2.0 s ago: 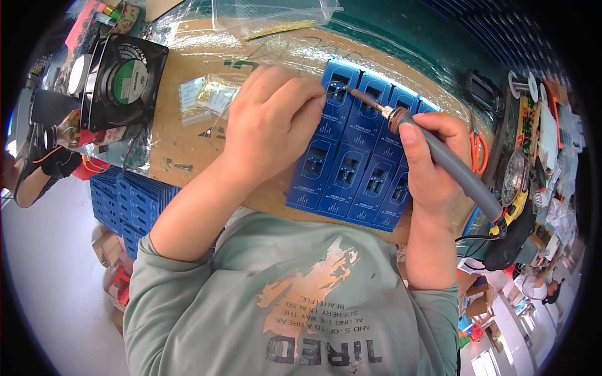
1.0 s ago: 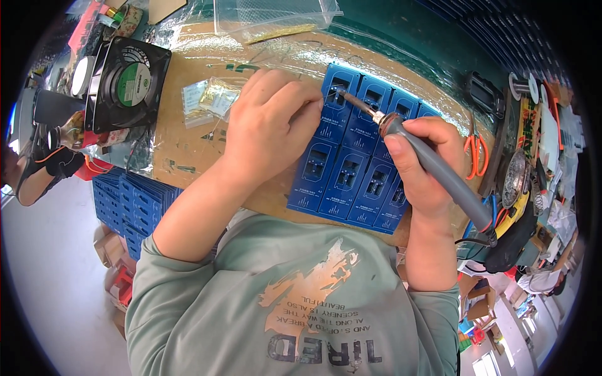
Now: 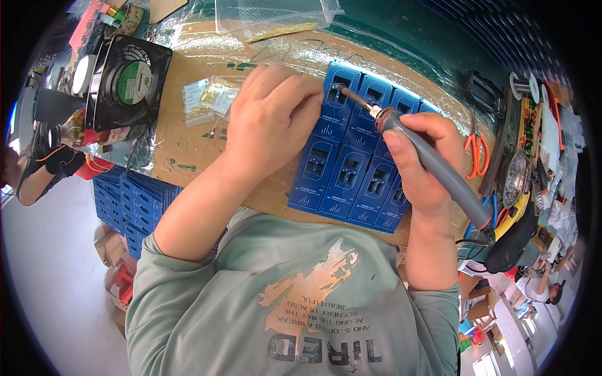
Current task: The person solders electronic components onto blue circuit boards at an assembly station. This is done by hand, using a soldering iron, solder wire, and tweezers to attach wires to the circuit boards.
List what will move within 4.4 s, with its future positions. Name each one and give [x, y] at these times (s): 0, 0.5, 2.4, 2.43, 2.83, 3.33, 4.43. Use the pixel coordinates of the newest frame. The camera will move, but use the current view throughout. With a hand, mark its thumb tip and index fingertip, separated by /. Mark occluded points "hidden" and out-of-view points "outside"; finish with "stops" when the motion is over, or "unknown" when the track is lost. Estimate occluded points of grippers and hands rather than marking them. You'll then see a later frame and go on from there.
gray-handled soldering iron: [419, 147] [419, 147] [421, 157] [424, 155] [413, 177] [387, 215] [395, 218]
thin solder wire: [321, 92] [321, 90] [326, 98] [326, 98] [332, 147] [336, 211] [296, 164]
right hand: [381, 138]/[404, 123] [383, 138]/[406, 123] [387, 144]/[410, 131] [389, 145]/[413, 130] [371, 179]/[389, 146] [358, 212]/[361, 201] [372, 216]/[390, 201]

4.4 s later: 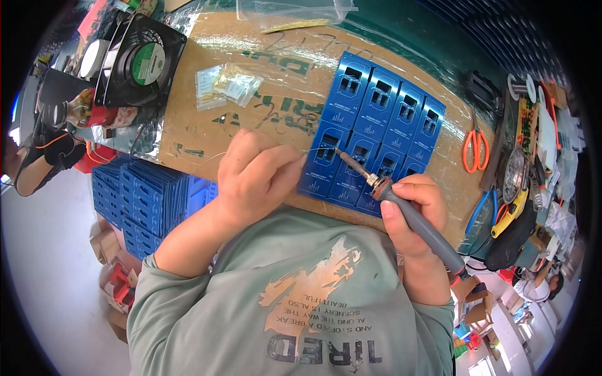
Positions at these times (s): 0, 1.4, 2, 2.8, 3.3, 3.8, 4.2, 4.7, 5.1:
thin solder wire: [307, 151] [304, 153] [302, 152] [313, 162] [314, 161] [315, 158] [315, 156] [316, 147] [316, 147]
left hand: [294, 155]/[297, 151] [292, 159]/[294, 154] [289, 159]/[290, 154] [296, 168]/[297, 171] [296, 165]/[299, 169] unknown

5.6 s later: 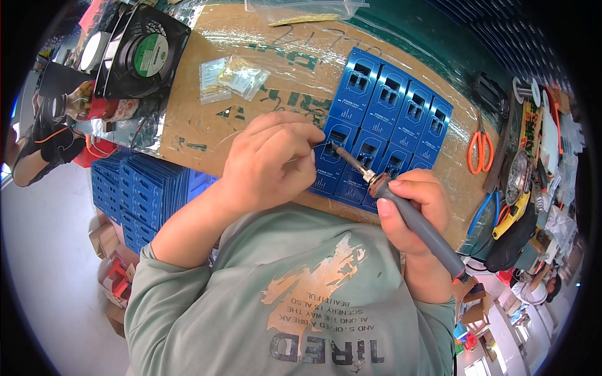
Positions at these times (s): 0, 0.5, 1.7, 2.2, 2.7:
gray-handled soldering iron: [402, 205] [399, 204] [421, 220] stops
thin solder wire: [322, 144] [322, 143] [351, 154] [352, 155] hidden
left hand: [302, 149]/[303, 151] [303, 148]/[304, 153] [333, 154]/[339, 158] [333, 154]/[339, 158] unknown
right hand: [379, 200]/[396, 185] [376, 198]/[392, 184] [401, 214]/[419, 202] stops

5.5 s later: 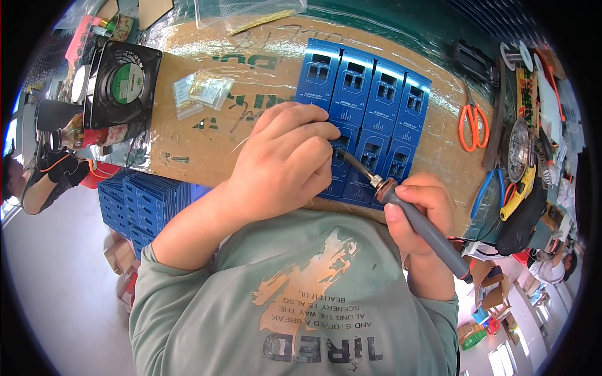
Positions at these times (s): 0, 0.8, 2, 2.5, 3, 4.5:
gray-handled soldering iron: hidden [405, 214] [423, 218] [423, 218] [426, 216] [430, 219]
thin solder wire: [333, 149] [333, 153] [359, 157] [359, 155] hidden [372, 157]
left hand: [316, 149]/[321, 153] [315, 156]/[321, 157] [342, 161]/[352, 155] [343, 159]/[353, 154] unknown

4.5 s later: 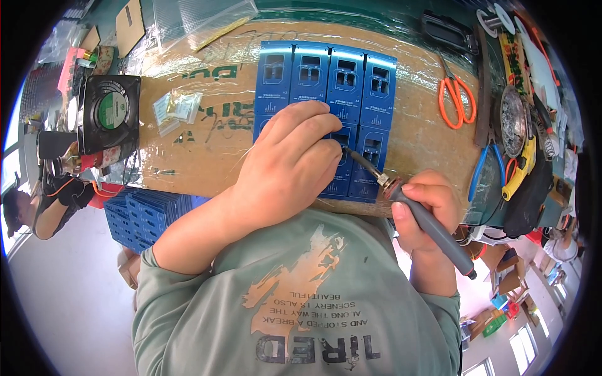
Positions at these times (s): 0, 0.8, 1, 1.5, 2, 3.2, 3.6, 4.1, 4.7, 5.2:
gray-handled soldering iron: [414, 207] [408, 211] [407, 212] [420, 207] [394, 215] [435, 212] [433, 213] [432, 215] [431, 216] [430, 220]
thin solder wire: [342, 148] [342, 160] [341, 164] [341, 171] [365, 211] [344, 161] [344, 161] [343, 163] [342, 164] [343, 168]
right hand: [394, 200]/[411, 188] [388, 207]/[405, 193] [386, 208]/[403, 195] [390, 214]/[412, 194] [365, 218]/[375, 205] [418, 206]/[433, 195] [416, 206]/[432, 195] [414, 209]/[431, 198] [414, 209]/[429, 199] [413, 212]/[428, 203]

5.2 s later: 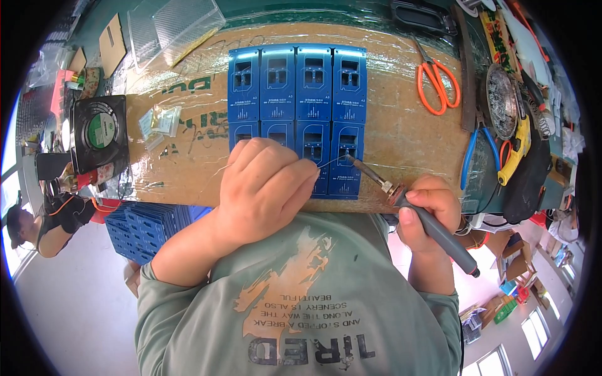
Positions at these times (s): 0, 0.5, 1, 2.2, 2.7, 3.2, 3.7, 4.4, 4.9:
gray-handled soldering iron: [418, 212] [421, 207] [416, 203] [411, 206] [455, 205] [556, 211] [543, 142] [556, 142] [556, 142]
thin solder wire: [321, 166] [318, 158] [320, 158] [318, 158] [261, 124] hidden hidden hidden hidden
left hand: [303, 172]/[310, 167] [300, 163]/[308, 159] [302, 163]/[311, 158] [300, 164]/[308, 158] [250, 133]/[245, 128] [197, 132]/[197, 123] [222, 132]/[225, 118] [233, 127]/[244, 108] [234, 135]/[244, 110]
right hand: [398, 206]/[414, 195] [400, 201]/[416, 188] [397, 197]/[412, 186] [395, 200]/[409, 188] [423, 199]/[437, 187] [555, 187]/[553, 188] [537, 144]/[540, 144] [377, 129]/[371, 114] [383, 133]/[371, 115]

